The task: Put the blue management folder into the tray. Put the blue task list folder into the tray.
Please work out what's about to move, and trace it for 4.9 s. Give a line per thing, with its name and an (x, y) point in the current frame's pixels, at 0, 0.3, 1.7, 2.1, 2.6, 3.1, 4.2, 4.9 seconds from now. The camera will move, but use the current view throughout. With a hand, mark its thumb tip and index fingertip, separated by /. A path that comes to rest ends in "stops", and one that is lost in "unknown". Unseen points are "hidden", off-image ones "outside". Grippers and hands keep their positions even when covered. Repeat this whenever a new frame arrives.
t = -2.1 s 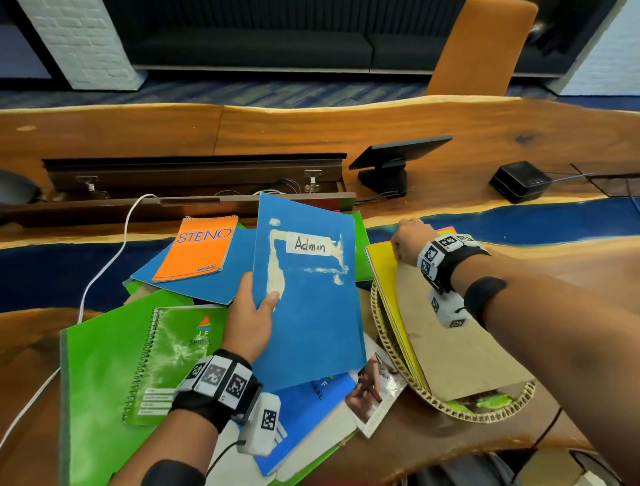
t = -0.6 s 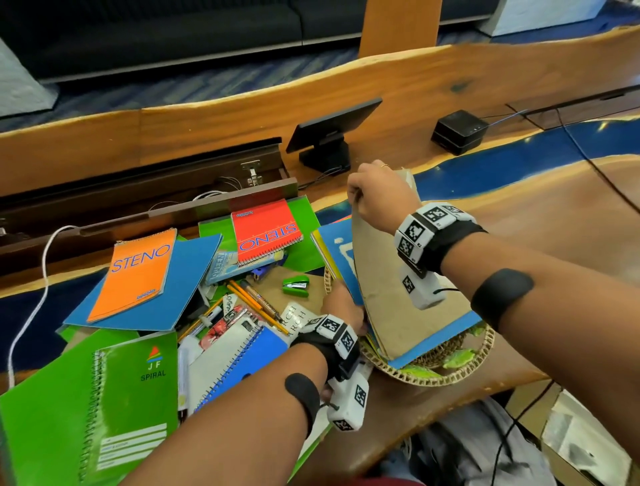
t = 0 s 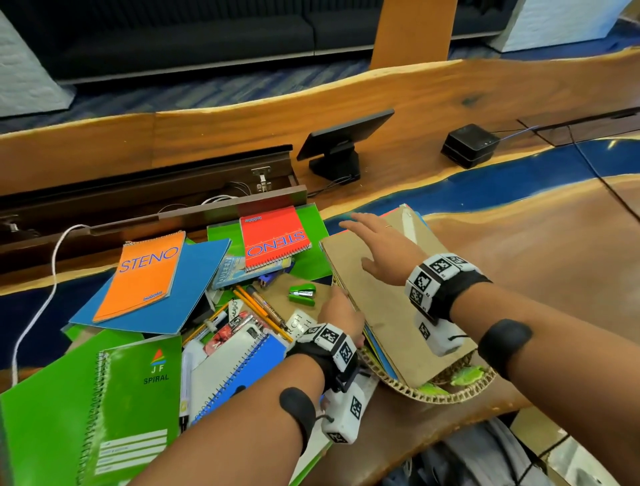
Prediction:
blue folder labelled Task List: (175, 293) (175, 293) (175, 293) (170, 284) (162, 290) (223, 263) (256, 272) (256, 286)
brown paper envelope: (395, 301) (393, 295) (334, 309) (334, 309) (334, 309) (334, 309) (334, 309) (377, 328)
left hand: (357, 314)/(350, 299) (357, 314)/(350, 294) (162, 320)/(171, 325) (165, 313)/(171, 311) (147, 324)/(153, 322) (172, 298)/(190, 293) (215, 313)/(205, 284) (210, 325)/(202, 295)
right hand: (367, 258)/(345, 222) (407, 261)/(407, 231) (264, 378)/(232, 356) (264, 377)/(232, 355) (240, 264)/(245, 277) (302, 192)/(283, 225) (347, 254)/(343, 247) (354, 255)/(326, 234)

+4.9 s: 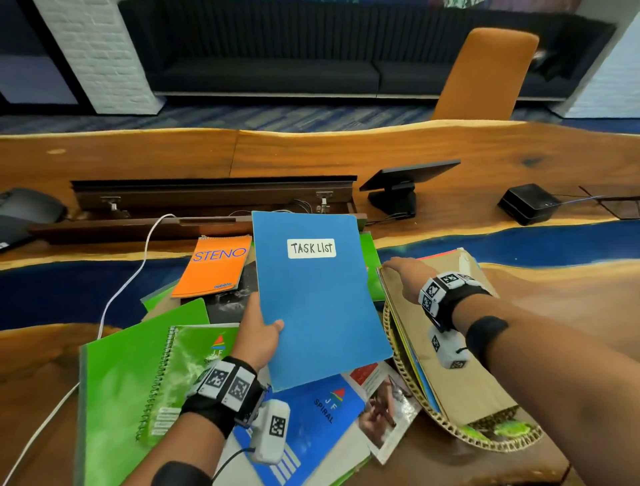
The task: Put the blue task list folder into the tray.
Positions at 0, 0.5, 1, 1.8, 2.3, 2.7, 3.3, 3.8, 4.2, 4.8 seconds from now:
blue folder labelled Admin: (424, 383) (424, 383) (424, 383) (424, 383) (425, 352) (434, 350) (433, 339) (420, 340) (420, 340) hidden
blue folder labelled Task List: (318, 296) (322, 300) (327, 298) (326, 299) (317, 265) (378, 243) (408, 309) (412, 364) (421, 376) (393, 295)
brown paper envelope: (450, 351) (457, 357) (462, 358) (462, 355) (483, 360) (510, 357) (516, 324) (477, 322) (466, 324) (461, 332)
left hand: (279, 321)/(278, 293) (282, 326)/(283, 297) (286, 324)/(288, 296) (285, 325)/(286, 297) (283, 297)/(280, 270) (357, 298)/(350, 263) (416, 354)/(414, 323) (407, 356)/(406, 328) (413, 344)/(398, 325) (422, 346)/(407, 321)
right hand: (412, 285)/(385, 262) (406, 275)/(392, 266) (413, 273)/(392, 261) (408, 280)/(385, 261) (433, 261)/(420, 267) (453, 258)/(437, 259) (447, 250)/(433, 251) (437, 272)/(432, 238) (496, 311)/(497, 285) (512, 332)/(514, 316)

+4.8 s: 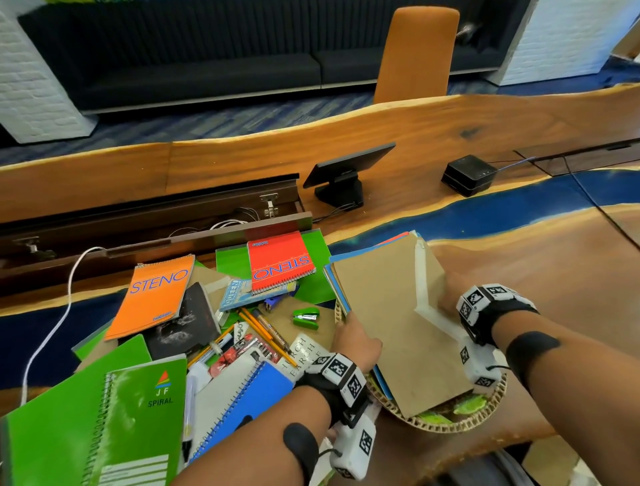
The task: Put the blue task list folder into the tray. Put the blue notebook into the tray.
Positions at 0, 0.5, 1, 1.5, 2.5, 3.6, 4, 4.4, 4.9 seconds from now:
blue spiral notebook: (245, 406) (245, 406) (245, 406) (255, 456) (357, 340) (423, 330) (418, 337) stops
brown paper envelope: (405, 321) (379, 278) stops
left hand: (373, 340)/(358, 317) (335, 334)/(344, 321) (232, 404)/(235, 392) (213, 432)/(223, 415) (320, 345)/(319, 329) (400, 396)/(406, 337) (401, 395)/(400, 346) (401, 394)/(397, 353) (400, 386)/(398, 352)
right hand: (459, 309)/(460, 291) (376, 296)/(369, 264) (296, 396)/(298, 374) (288, 410)/(301, 392) (377, 321)/(373, 286) (446, 336)/(445, 301) (444, 340)/(444, 308) (439, 349)/(448, 316) (439, 347)/(436, 310)

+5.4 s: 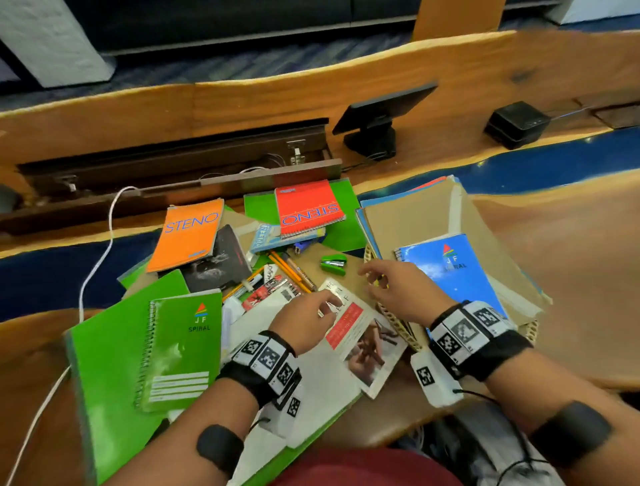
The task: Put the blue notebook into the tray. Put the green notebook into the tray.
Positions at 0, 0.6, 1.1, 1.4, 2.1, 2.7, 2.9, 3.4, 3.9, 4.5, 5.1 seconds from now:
green spiral notebook: (182, 351) (191, 346) (173, 336) (158, 289) (279, 306) (276, 304) (278, 293) (312, 279) (309, 278) (307, 280) (317, 272)
white marker pen: (226, 329) (226, 329) (226, 329) (226, 329) (141, 352) (101, 351) (162, 307) (240, 273) (231, 276) (227, 270) (235, 274)
left hand: (334, 311)/(341, 305) (178, 377)/(147, 359) (140, 339)/(136, 336) (127, 293)/(127, 298) (189, 350)/(161, 340) (87, 377)/(92, 362) (159, 326)/(155, 312) (244, 294)/(236, 278) (237, 298)/(229, 282) (232, 289)/(223, 277) (251, 278)/(245, 270)
right hand: (366, 288)/(358, 275) (268, 359)/(251, 338) (271, 359)/(251, 341) (256, 343)/(250, 327) (322, 314)/(314, 298) (320, 304)/(309, 290) (321, 295)/(313, 281) (355, 287)/(347, 274) (352, 287)/(344, 274) (349, 288)/(340, 274) (362, 282)/(356, 269)

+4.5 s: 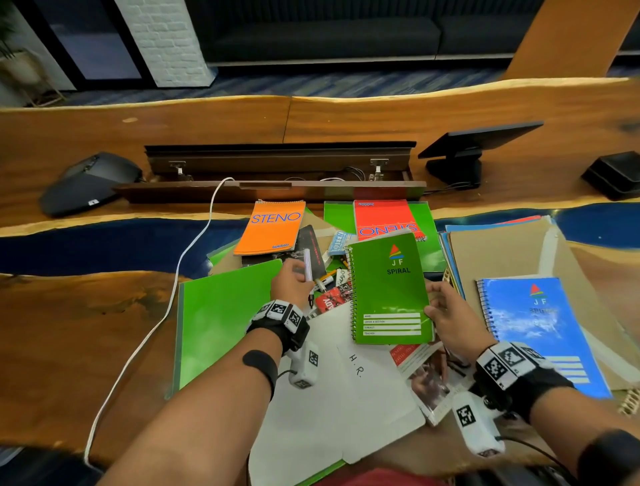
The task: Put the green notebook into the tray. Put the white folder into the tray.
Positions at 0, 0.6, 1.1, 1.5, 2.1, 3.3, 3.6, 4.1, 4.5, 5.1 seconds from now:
green spiral notebook: (391, 289) (404, 284) (488, 291) (542, 333) (538, 334) (557, 347) stops
white folder labelled H.R.: (335, 399) (335, 399) (335, 399) (335, 399) (335, 399) (329, 391) (346, 369) (408, 290) (428, 244) (399, 211)
white marker pen: (307, 266) (313, 271) (318, 276) stops
left hand: (310, 284)/(304, 271) (330, 277)/(327, 269) (447, 299)/(437, 275) (510, 342)/(510, 328) (496, 334)/(507, 328) (292, 367)/(279, 325) (302, 335)/(294, 317) (352, 249)/(355, 239) (369, 225)/(375, 225) (348, 215)/(352, 206)
right hand: (427, 307)/(420, 291) (442, 304)/(438, 289) (542, 313)/(532, 294) (604, 350)/(595, 339) (545, 316)/(545, 299) (375, 355)/(374, 334) (389, 325)/(382, 316) (460, 252)/(446, 245) (486, 204)/(479, 189) (495, 242)/(478, 235)

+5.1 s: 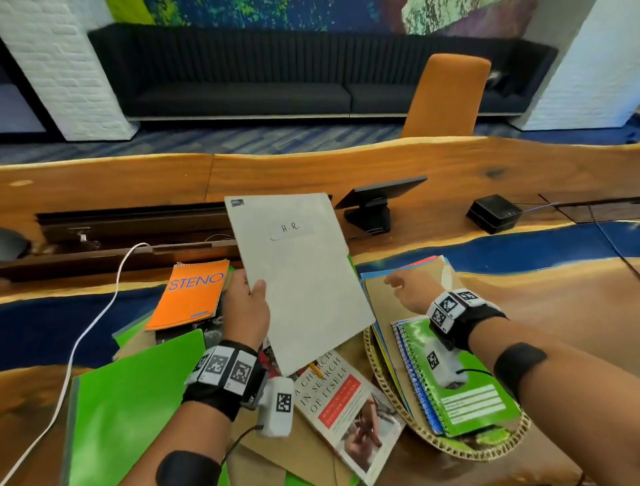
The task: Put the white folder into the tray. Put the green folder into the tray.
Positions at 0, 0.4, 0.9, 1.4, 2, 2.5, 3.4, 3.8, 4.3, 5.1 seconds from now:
white folder labelled H.R.: (300, 279) (310, 300) (308, 300) (316, 292) (393, 278) (404, 298) (387, 305) (401, 397) (401, 397) hidden
brown paper envelope: (395, 301) (387, 305) (385, 303) (416, 305) (466, 308) (458, 307) (433, 297) (421, 295) (417, 294) (413, 304)
left hand: (259, 281)/(262, 272) (267, 303)/(271, 293) (268, 305)/(272, 296) (273, 311)/(281, 288) (366, 314)/(353, 294) (390, 346)/(388, 322) (401, 358)/(387, 315) (391, 348)/(373, 322) (397, 347)/(387, 321) (227, 413)/(235, 398)
right hand: (399, 288)/(386, 282) (388, 289)/(368, 269) (396, 285)/(380, 279) (421, 286)/(413, 297) (457, 293)/(443, 302) (451, 287)/(439, 299) (431, 293)/(417, 273) (474, 330)/(466, 306) (461, 325)/(460, 296) (330, 384)/(321, 350)

